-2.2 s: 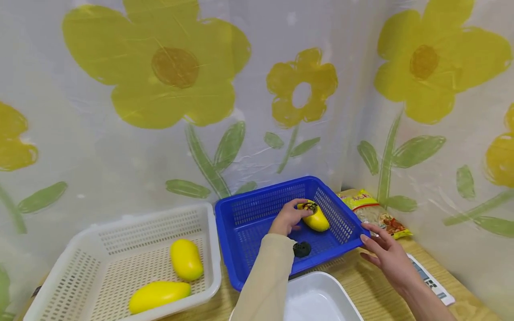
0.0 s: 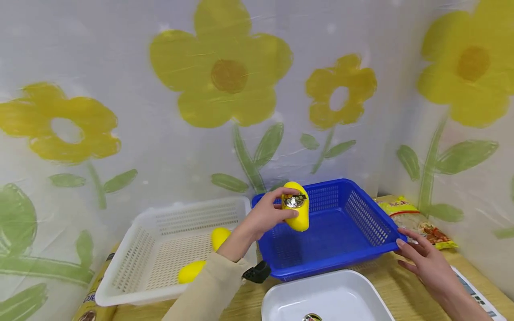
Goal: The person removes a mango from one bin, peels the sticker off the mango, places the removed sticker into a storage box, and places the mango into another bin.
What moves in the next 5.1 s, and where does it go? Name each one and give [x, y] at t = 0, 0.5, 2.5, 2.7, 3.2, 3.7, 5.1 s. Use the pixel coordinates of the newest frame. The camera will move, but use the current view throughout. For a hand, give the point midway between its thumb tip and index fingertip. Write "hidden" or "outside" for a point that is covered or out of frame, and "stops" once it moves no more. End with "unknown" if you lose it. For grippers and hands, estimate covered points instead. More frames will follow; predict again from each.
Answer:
yellow mango: hidden [257, 229] hidden outside stops
round black and gold sticker: hidden [255, 222] hidden outside stops

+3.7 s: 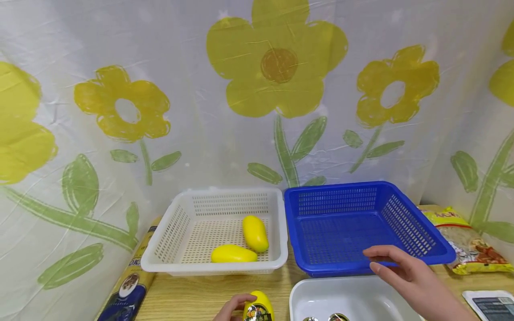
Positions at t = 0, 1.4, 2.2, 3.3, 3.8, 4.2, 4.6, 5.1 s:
right hand: [359, 255] [257, 302] [259, 305] [259, 309] [258, 304] stops

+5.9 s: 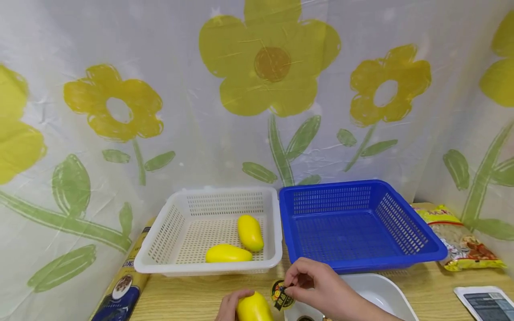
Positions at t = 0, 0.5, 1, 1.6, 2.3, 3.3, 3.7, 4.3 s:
round black and gold sticker: [282, 294] [330, 282] [352, 312] [356, 318] stops
right hand: [279, 286] [320, 271] [343, 300] [348, 310] [353, 310] [357, 306] [353, 312] [350, 316]

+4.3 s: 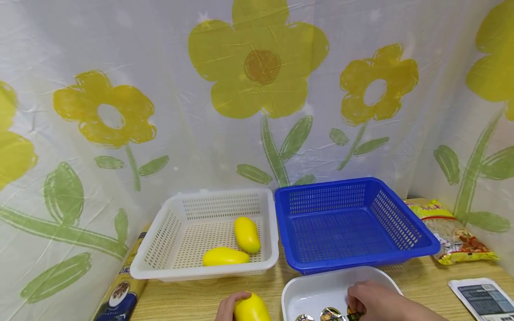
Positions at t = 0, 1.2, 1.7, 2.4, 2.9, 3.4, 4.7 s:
left hand: [250, 307] [252, 306] [243, 301] [182, 276] [133, 257] [138, 261] [139, 261]
right hand: [348, 313] [347, 312] [332, 314] [319, 320] [292, 308] [251, 300] [238, 318]

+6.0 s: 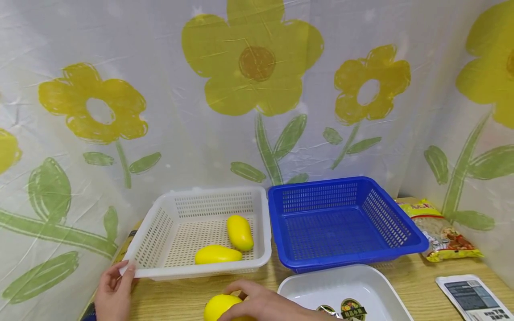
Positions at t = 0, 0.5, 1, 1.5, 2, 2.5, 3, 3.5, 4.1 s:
yellow mango: [226, 312] [236, 304] [238, 270] [244, 219] [240, 216] [224, 228] [223, 229] [226, 230] hidden
right hand: [216, 313] [226, 306] [226, 266] [233, 214] [227, 209] [211, 222] stops

